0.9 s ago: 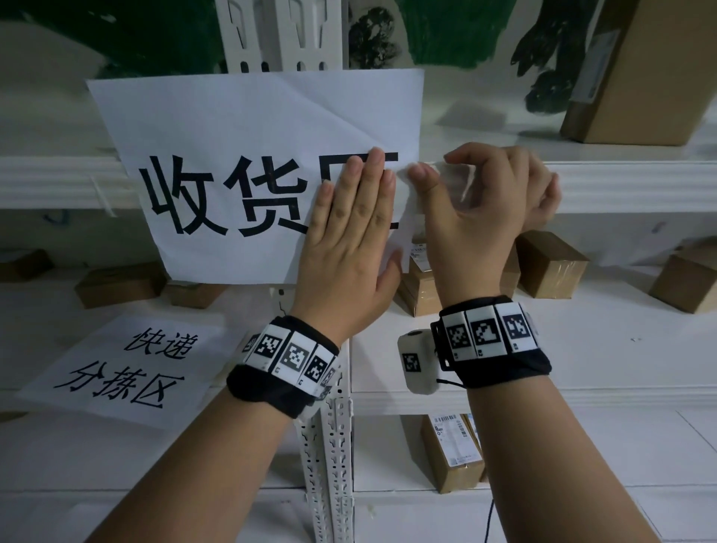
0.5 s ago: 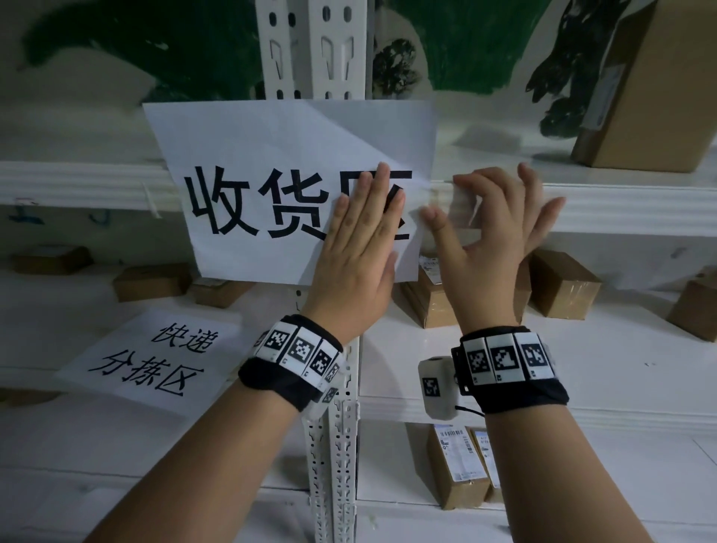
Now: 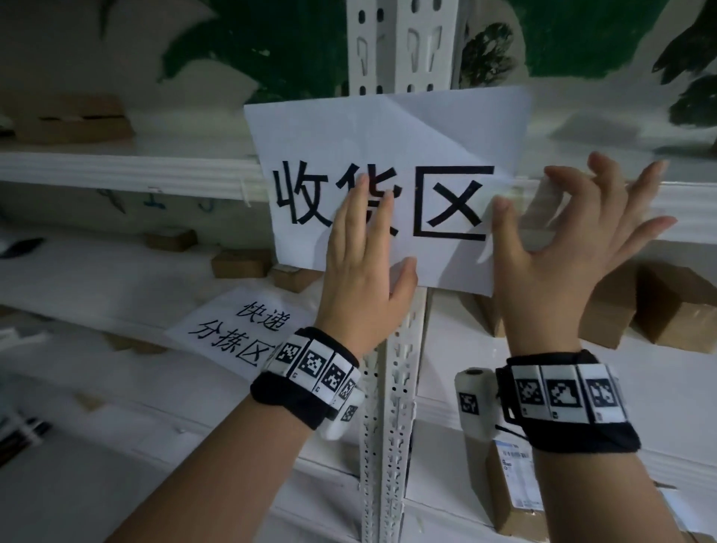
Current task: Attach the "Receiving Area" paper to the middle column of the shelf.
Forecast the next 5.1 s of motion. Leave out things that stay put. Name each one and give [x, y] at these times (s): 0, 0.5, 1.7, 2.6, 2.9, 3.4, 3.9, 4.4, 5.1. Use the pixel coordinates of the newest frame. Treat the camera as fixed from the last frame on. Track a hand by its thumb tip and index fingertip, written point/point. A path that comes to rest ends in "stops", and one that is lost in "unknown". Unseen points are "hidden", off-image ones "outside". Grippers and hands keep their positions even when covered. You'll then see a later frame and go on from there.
white paper sign printed 收货区 (Receiving Area): [375, 193] [378, 191] [358, 198] [373, 183] [373, 186] [370, 186] [368, 186] [364, 186] [371, 184]
left hand: [407, 255]/[385, 194] [353, 235]/[329, 183] [292, 226]/[278, 174] [300, 216]/[281, 173] [313, 205]/[285, 177] [304, 207]/[257, 166] [290, 201]/[239, 162] [320, 201]/[263, 165] [344, 167]/[316, 116]
right hand: [515, 201]/[546, 187] [444, 188]/[478, 171] [295, 220]/[281, 173] [432, 212]/[510, 172] [420, 209]/[506, 178] [432, 218]/[521, 176] [434, 201]/[545, 177] [447, 204]/[524, 175] [407, 169]/[454, 107]

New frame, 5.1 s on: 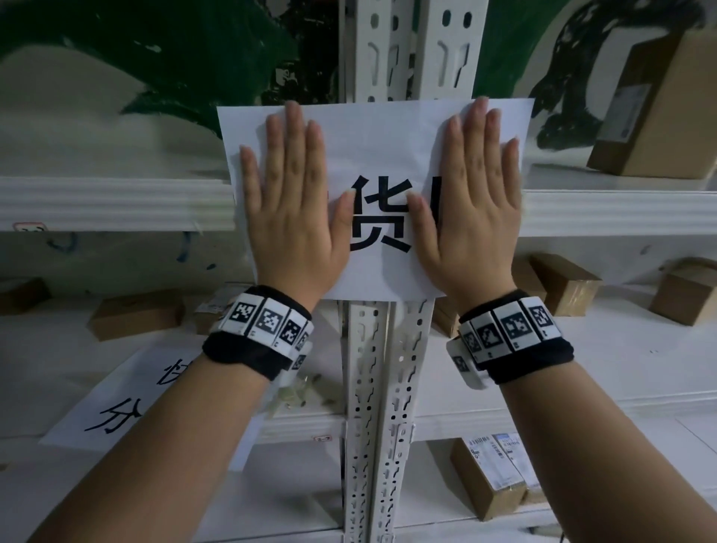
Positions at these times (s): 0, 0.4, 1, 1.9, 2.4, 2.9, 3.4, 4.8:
white paper sign printed 收货区 (Receiving Area): [379, 204] [379, 205] [361, 237] [378, 212] [378, 214] [381, 211] [381, 210] [376, 251]
left hand: [345, 186]/[306, 128] [279, 186]/[195, 132] [407, 198]/[373, 129] [448, 164]/[353, 98] [371, 175]/[255, 104] [340, 175]/[248, 122] [300, 171]/[197, 128] [381, 245]/[370, 252]
right hand: [422, 186]/[465, 126] [483, 195]/[569, 131] [417, 178]/[415, 123] [485, 238]/[541, 201] [469, 230]/[550, 197] [436, 193]/[486, 138] [451, 197]/[540, 143] [462, 246]/[459, 258]

